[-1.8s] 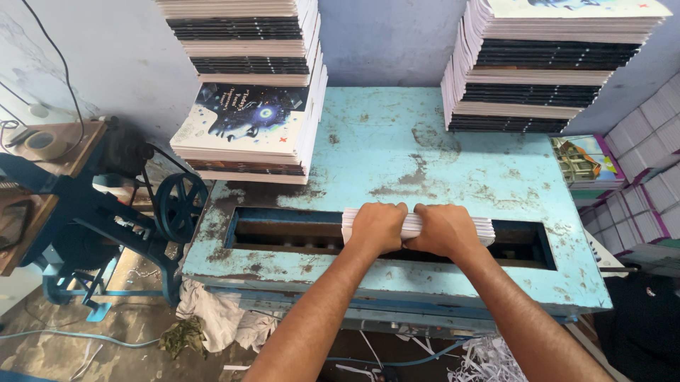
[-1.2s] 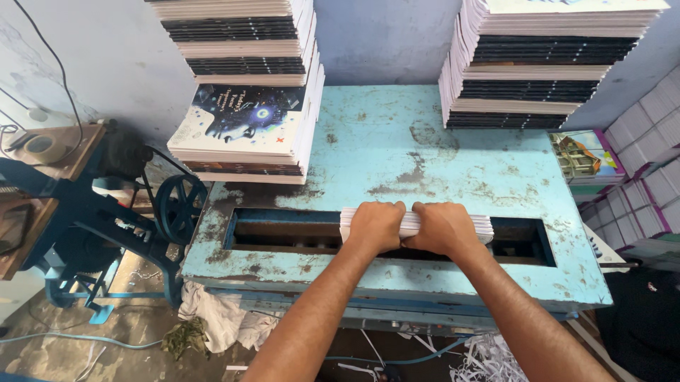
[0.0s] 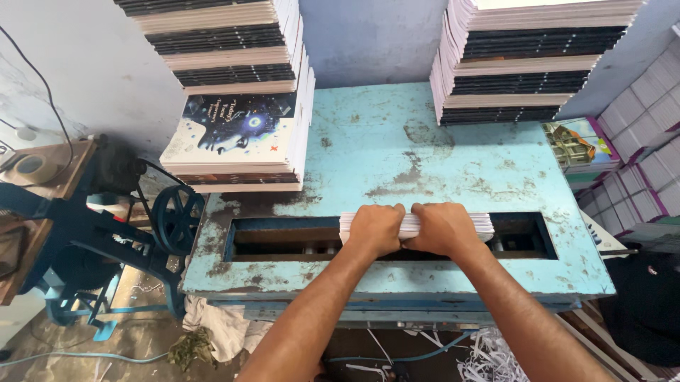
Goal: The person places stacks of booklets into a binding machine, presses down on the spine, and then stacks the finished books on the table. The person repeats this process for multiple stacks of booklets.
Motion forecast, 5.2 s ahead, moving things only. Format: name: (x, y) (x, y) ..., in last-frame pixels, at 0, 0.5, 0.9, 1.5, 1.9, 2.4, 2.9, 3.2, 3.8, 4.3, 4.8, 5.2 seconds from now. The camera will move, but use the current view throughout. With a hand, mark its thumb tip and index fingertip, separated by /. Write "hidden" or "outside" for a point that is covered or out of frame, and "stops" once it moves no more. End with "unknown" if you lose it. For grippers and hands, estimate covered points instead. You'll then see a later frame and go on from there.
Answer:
bundle of booklets with blue face covers: (414, 228) (412, 222) (409, 208) (331, 177) (284, 124) (251, 119) (247, 126) (238, 124) (232, 127) (226, 118) stops
left hand: (400, 243)/(395, 220) (397, 226)/(390, 207) (368, 211)/(365, 176) (203, 95)/(246, 128) (193, 133)/(216, 139) (176, 129)/(191, 136) (183, 135)/(192, 145) (186, 135)/(194, 144) (174, 145)/(163, 138) (227, 142)/(233, 137) (323, 111)/(329, 104) (433, 66)/(440, 42)
right hand: (406, 243)/(420, 222) (422, 230)/(433, 176) (462, 226)/(461, 195) (389, 173)/(387, 168) (324, 108)/(327, 118) (287, 102)/(292, 113) (275, 116)/(295, 129) (250, 156)/(257, 120) (260, 162)/(248, 142) (277, 162)/(256, 137) (421, 90)/(422, 68) (609, 26)/(627, 8)

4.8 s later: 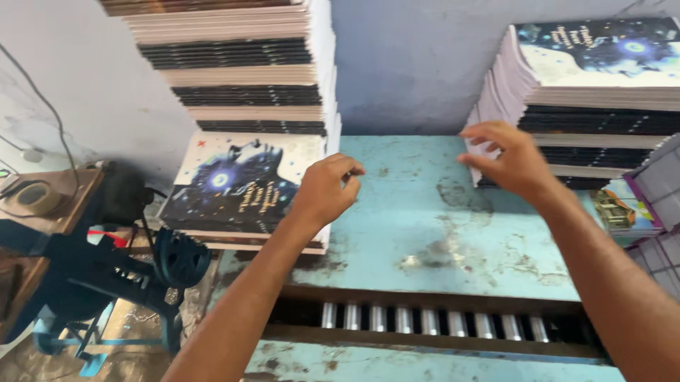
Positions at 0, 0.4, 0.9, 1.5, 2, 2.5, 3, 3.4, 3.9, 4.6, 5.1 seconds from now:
bundle of booklets with blue face covers: (600, 58) (600, 58) (573, 59) (597, 73) (616, 77) (636, 145) (563, 219) (524, 218) (530, 222) (530, 220) (517, 241)
left hand: (353, 180)/(360, 172) (475, 129)/(483, 102) (512, 121)/(503, 81) (616, 164)/(585, 109) (669, 176)/(646, 134) (562, 136)/(569, 163) (578, 218)/(555, 185) (519, 242)/(505, 191) (529, 239)/(510, 197) (596, 222)/(578, 180) (587, 264)/(531, 219)
right hand: (463, 161)/(466, 135) outside outside outside outside outside (626, 270)/(621, 236) (566, 250)/(562, 228) (565, 252)/(568, 223) (563, 259)/(564, 226) (583, 289)/(575, 253)

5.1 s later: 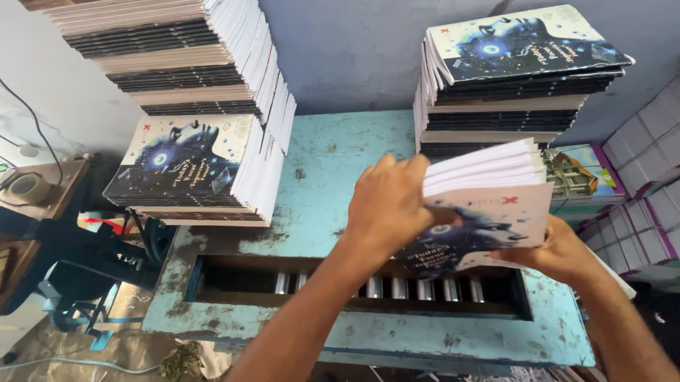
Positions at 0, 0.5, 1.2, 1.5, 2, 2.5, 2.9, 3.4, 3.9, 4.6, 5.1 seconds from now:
bundle of booklets with blue face covers: (473, 218) (461, 267) (428, 292) (447, 286) (406, 283) (362, 280) (365, 280) stops
left hand: (461, 227)/(418, 187) (417, 283)/(390, 244) (399, 319)/(391, 238) (404, 286)/(414, 271) (354, 282)/(362, 270) (332, 298)/(328, 264) (346, 285)/(343, 270) (342, 278)/(342, 269) stops
right hand: (498, 256)/(497, 223) (522, 293)/(530, 256) (484, 294)/(463, 269) (491, 305)/(479, 270) (429, 299)/(419, 258) (384, 301)/(388, 270) (381, 298)/(383, 266) (465, 364)/(505, 372) (422, 377)/(405, 360) (421, 368)/(407, 356) outside

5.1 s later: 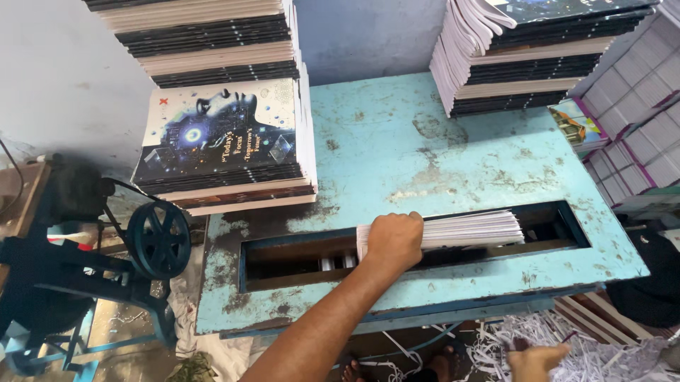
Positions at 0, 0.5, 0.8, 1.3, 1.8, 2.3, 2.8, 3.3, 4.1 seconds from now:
right hand: (574, 342)/(546, 335) (606, 276)/(635, 278) (481, 246)/(516, 200) (443, 261)/(436, 211) (438, 259)/(439, 229) (437, 257)/(442, 231) stops

